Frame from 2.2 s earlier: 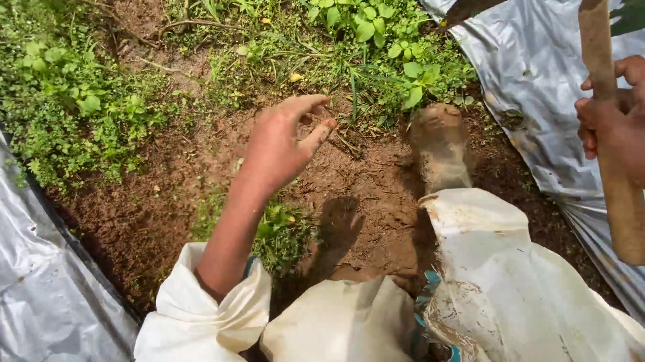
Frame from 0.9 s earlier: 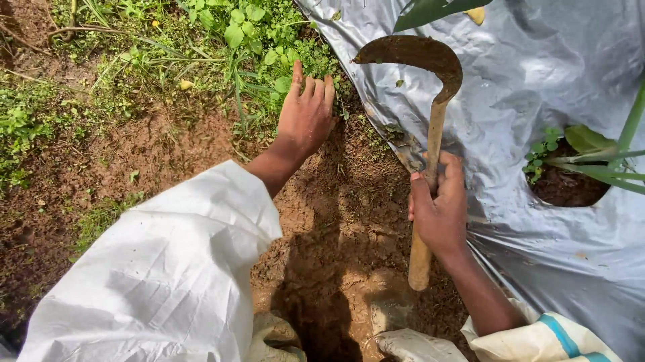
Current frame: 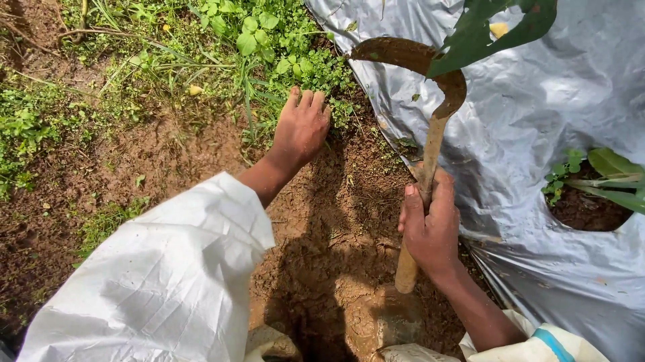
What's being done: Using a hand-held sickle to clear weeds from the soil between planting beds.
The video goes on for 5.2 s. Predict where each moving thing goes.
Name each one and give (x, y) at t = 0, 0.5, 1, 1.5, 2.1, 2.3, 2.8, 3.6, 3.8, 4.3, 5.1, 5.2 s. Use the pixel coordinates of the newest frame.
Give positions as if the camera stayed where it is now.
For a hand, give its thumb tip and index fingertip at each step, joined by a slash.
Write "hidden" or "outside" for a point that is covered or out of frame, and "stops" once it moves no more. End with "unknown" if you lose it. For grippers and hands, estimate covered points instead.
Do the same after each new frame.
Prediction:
sickle with wooden handle: (434, 136) (432, 149) (449, 152) (487, 138) (488, 134) (486, 133) (486, 135) (483, 135) (483, 134) stops
left hand: (323, 121)/(323, 113) (319, 118)/(319, 114) (305, 115)/(312, 110) (291, 107)/(297, 90) (338, 139)/(338, 123) (339, 136)/(347, 124) (304, 118)/(300, 115) (336, 103)/(347, 73) (337, 101)/(346, 79) (324, 94)/(335, 90) (336, 100)/(341, 63) (328, 99)/(336, 70)
right hand: (413, 188)/(421, 168) (408, 200)/(410, 173) (430, 198)/(437, 170) (460, 180)/(468, 160) (464, 179)/(468, 154) (463, 178)/(467, 155) (463, 180)/(466, 157) (459, 179)/(464, 156) stops

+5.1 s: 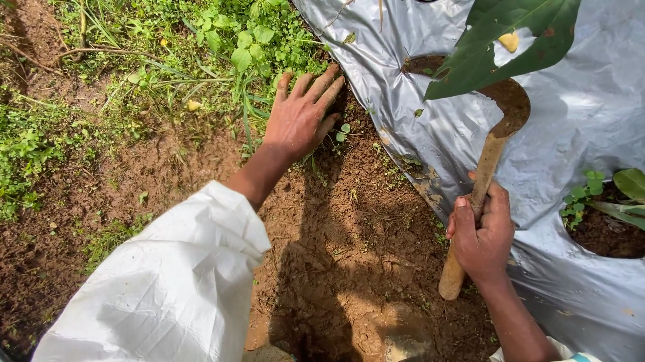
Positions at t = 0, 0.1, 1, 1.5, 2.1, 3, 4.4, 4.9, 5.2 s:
left hand: (337, 116)/(341, 77) (329, 115)/(336, 85) (333, 99)/(334, 87) (333, 98)/(324, 85) (336, 94)/(337, 88) (325, 94)/(329, 87) (327, 89)/(334, 87) (324, 91)/(330, 80) (319, 91)/(327, 78)

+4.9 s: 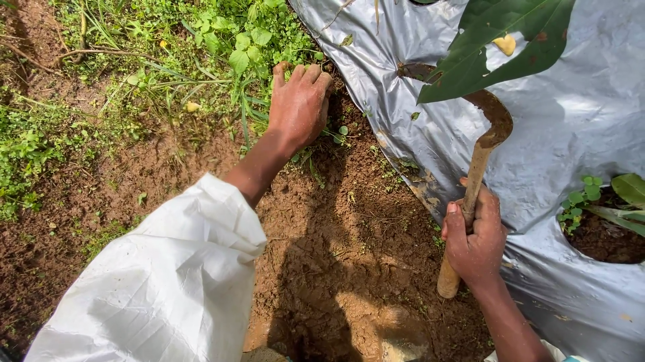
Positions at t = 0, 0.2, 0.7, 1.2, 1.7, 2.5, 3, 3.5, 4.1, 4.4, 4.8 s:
sickle with wooden handle: (479, 163) (479, 162) (480, 163) (462, 164) (416, 155) (395, 152) (396, 150) (378, 152) (403, 143) (370, 177) (374, 188)
handful of small green weeds: hidden hidden hidden (309, 130) (315, 108) (306, 116) (306, 122) (308, 120) (308, 126) (309, 129) (308, 133)
left hand: (322, 92)/(329, 82) (317, 92)/(324, 80) (295, 121)/(308, 123) (325, 184)/(335, 163) (308, 119)/(309, 98) (295, 126)/(303, 117) (293, 136)/(300, 121) (299, 146)/(298, 116) (304, 147)/(299, 135) (303, 153)/(300, 144) (298, 155)/(294, 154)
right hand: (453, 205)/(460, 183) (453, 206)/(460, 184) (460, 206)/(464, 182) (440, 210)/(443, 183) (400, 202)/(407, 173) (376, 202)/(383, 165) (379, 201)/(385, 166) (371, 194)/(381, 162) (380, 194)/(382, 162) (368, 207)/(371, 179) (368, 228)/(371, 201)

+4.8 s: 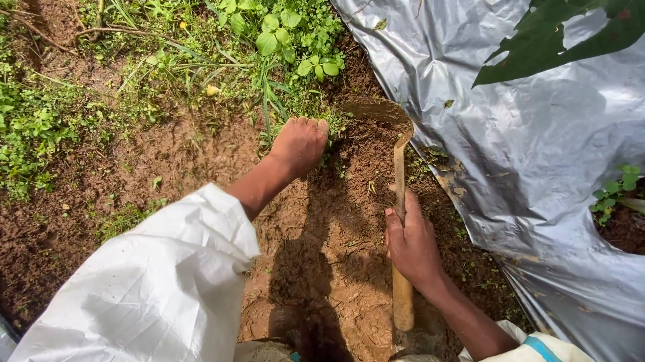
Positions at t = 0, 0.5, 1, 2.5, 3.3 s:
sickle with wooden handle: (400, 176) (416, 180) (408, 178) (308, 221) (250, 236)
handful of small green weeds: (329, 121) (326, 122) (322, 127) (202, 205) (184, 261)
left hand: (318, 143)/(313, 142) (312, 143)/(308, 147) (313, 148)/(305, 152) (188, 214)/(193, 228) (172, 294)/(166, 269)
right hand: (394, 216)/(396, 189) (406, 219)/(400, 200) (399, 215)/(395, 193) (323, 265)/(308, 235) (258, 259)/(251, 243)

